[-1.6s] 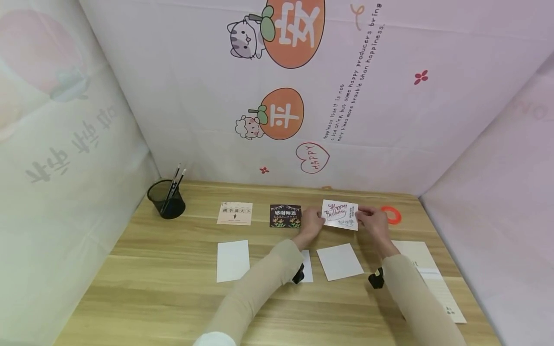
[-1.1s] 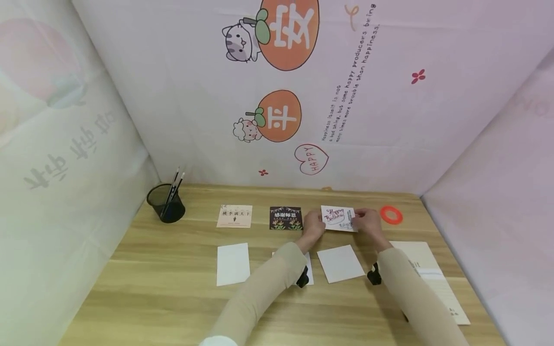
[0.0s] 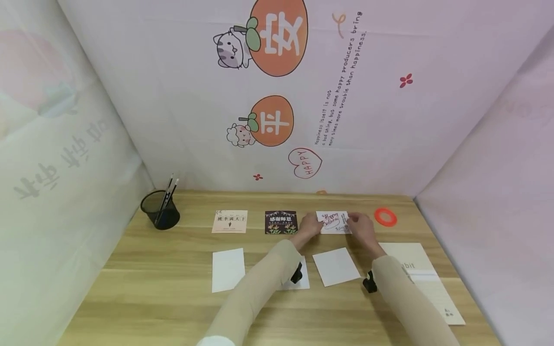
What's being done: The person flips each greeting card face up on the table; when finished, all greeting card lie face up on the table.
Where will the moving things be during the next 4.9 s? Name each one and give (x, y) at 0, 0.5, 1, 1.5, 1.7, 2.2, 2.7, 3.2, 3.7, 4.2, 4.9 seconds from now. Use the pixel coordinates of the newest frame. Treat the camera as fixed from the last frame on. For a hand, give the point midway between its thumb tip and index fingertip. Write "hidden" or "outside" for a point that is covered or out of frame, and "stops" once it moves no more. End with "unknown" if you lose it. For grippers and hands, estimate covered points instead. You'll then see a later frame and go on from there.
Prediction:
left hand: (324, 227) (324, 232) (329, 258) (339, 276) (340, 276) (338, 275) (339, 276) (339, 275) (340, 274) (339, 275) (332, 263)
right hand: (355, 216) (356, 225) (354, 238) (354, 246) (355, 248) (355, 250) (355, 252) (355, 251) (361, 253) (362, 255) (364, 256)

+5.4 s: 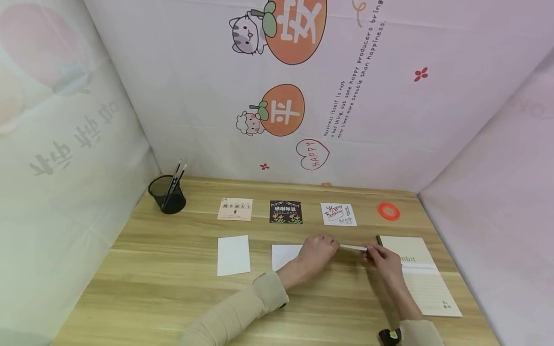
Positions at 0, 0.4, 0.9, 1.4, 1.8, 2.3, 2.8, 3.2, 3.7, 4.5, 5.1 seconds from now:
white birthday card with red block characters: (351, 247) (348, 245) (348, 254) (344, 267) (348, 276) (343, 254) stops
left hand: (339, 246) (338, 241) (341, 253) (340, 249) (339, 256) (332, 242) (332, 246) (334, 251) (339, 258) (339, 253) (326, 247)
right hand: (371, 246) (370, 245) (372, 243) (361, 247) (359, 249) (362, 251) (372, 248) (373, 244) (367, 245) (365, 247) (361, 243)

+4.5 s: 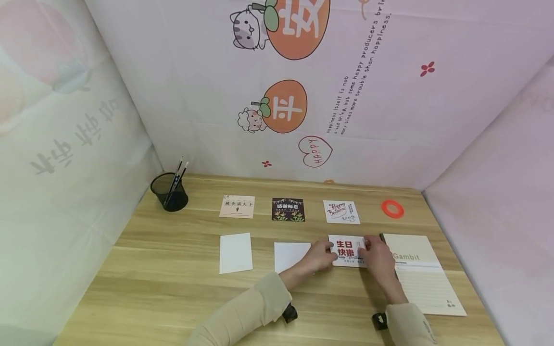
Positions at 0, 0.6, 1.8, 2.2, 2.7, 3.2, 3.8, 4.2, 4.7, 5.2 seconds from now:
left hand: (342, 251) (329, 246) (290, 267) (292, 268) (293, 268) (291, 265) (288, 263) (287, 263) (285, 259) (286, 253)
right hand: (368, 246) (364, 242) (319, 253) (312, 255) (312, 253) (313, 252) (317, 256) (313, 262) (314, 259) (314, 257)

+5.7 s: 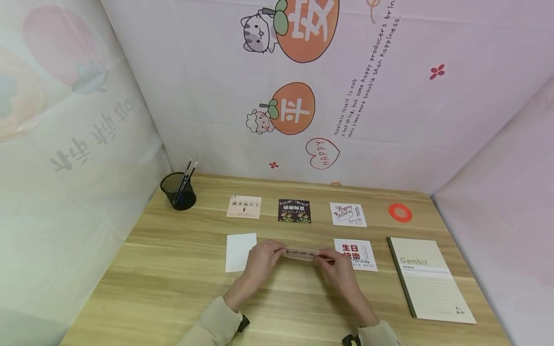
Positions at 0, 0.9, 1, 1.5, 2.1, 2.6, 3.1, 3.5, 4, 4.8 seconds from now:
left hand: (292, 250) (285, 241) (284, 241) (282, 246) (283, 249) (283, 249) (286, 252) (288, 248) (275, 243) (246, 252)
right hand: (320, 258) (321, 257) (320, 256) (319, 253) (320, 250) (318, 252) (317, 260) (318, 251) (318, 249) (285, 255)

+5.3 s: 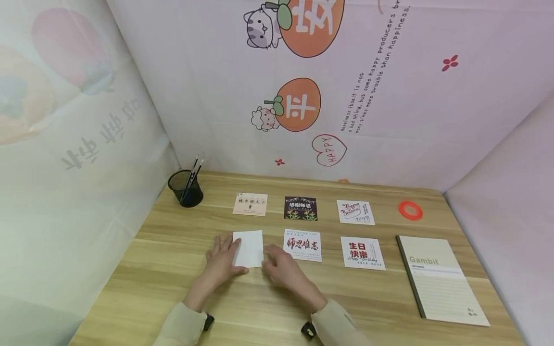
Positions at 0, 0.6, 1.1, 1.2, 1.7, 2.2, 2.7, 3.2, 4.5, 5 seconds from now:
white card with colorful balloon picture: (248, 249) (248, 250) (247, 250) (248, 250) (247, 250) (247, 249) (244, 247) (242, 245) (241, 237) (240, 239)
left hand: (249, 255) (250, 256) (250, 256) (250, 255) (250, 256) (250, 256) (247, 259) (245, 259) (231, 246) (230, 243)
right hand: (270, 254) (261, 246) (263, 244) (263, 244) (263, 241) stops

